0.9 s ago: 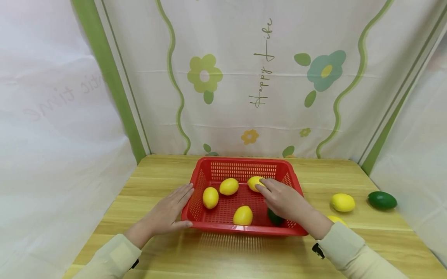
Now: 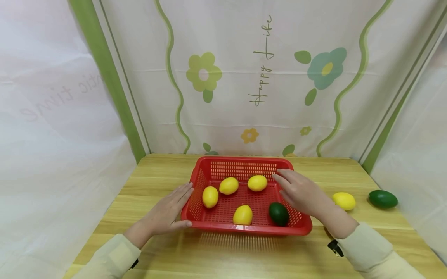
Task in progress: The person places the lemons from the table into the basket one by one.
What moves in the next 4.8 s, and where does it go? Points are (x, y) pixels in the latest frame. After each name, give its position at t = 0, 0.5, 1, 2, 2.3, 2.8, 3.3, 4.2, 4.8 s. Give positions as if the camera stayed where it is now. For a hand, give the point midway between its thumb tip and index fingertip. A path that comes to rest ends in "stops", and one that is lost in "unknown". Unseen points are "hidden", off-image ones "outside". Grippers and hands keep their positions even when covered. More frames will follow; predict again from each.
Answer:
right hand: (278, 185) (297, 176) (332, 176) (379, 188) (380, 193) (382, 199) stops

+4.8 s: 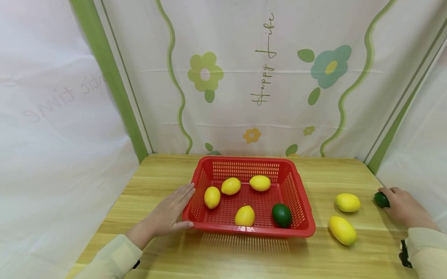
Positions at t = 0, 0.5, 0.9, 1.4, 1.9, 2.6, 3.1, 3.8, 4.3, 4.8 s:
dark green lemon: (383, 200) (383, 199) (384, 195) (387, 187) (393, 177) (391, 169) (386, 164) (370, 163) (353, 163) (332, 163)
right hand: (388, 202) (388, 202) (386, 197) (390, 192) (398, 181) (397, 168) (391, 163) (375, 164) (358, 166) (335, 168)

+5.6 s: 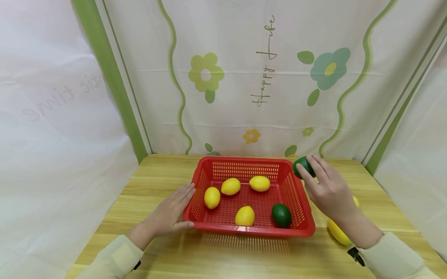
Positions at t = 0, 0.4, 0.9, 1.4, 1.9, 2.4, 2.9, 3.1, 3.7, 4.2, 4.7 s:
dark green lemon: (305, 167) (294, 173) (284, 176) (279, 180) (275, 183) (273, 186) (273, 187) (274, 188) (258, 218) stops
right hand: (304, 172) (292, 176) (283, 181) (276, 184) (272, 186) (270, 189) (270, 190) (270, 190) (274, 188) (277, 185) (288, 179)

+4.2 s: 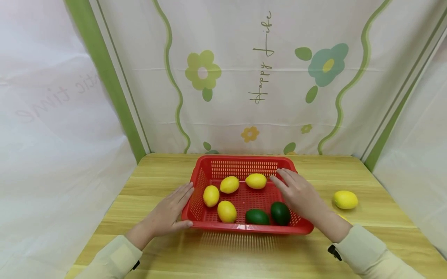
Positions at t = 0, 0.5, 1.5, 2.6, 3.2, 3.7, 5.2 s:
right hand: (275, 183) (286, 177) (329, 172) (344, 196) (341, 201) stops

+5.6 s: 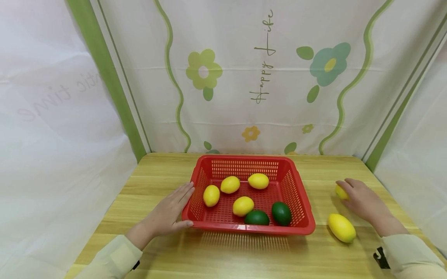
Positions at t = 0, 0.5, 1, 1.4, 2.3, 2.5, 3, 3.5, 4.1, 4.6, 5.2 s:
yellow lemon: (344, 191) (351, 178) (354, 172) (353, 167) (343, 160) (339, 160) (330, 160) (316, 161) (301, 164) (291, 168) (284, 172)
right hand: (344, 194) (351, 182) (354, 173) (354, 167) (343, 161) (339, 161) (329, 162) (315, 164) (300, 168) (289, 172) (283, 175)

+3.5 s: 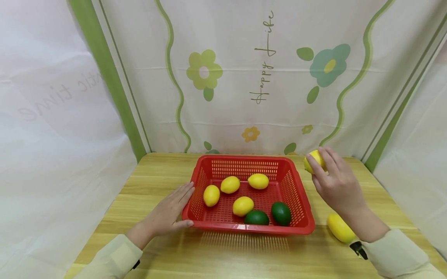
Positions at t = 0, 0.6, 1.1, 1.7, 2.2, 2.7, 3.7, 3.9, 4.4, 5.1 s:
yellow lemon: (316, 161) (301, 164) (291, 169) (284, 173) (282, 174) (280, 175) (277, 180) (276, 181) (276, 183) (268, 196)
right hand: (315, 164) (299, 168) (289, 172) (283, 176) (280, 177) (277, 178) (272, 184) (273, 185) (273, 186) (276, 183)

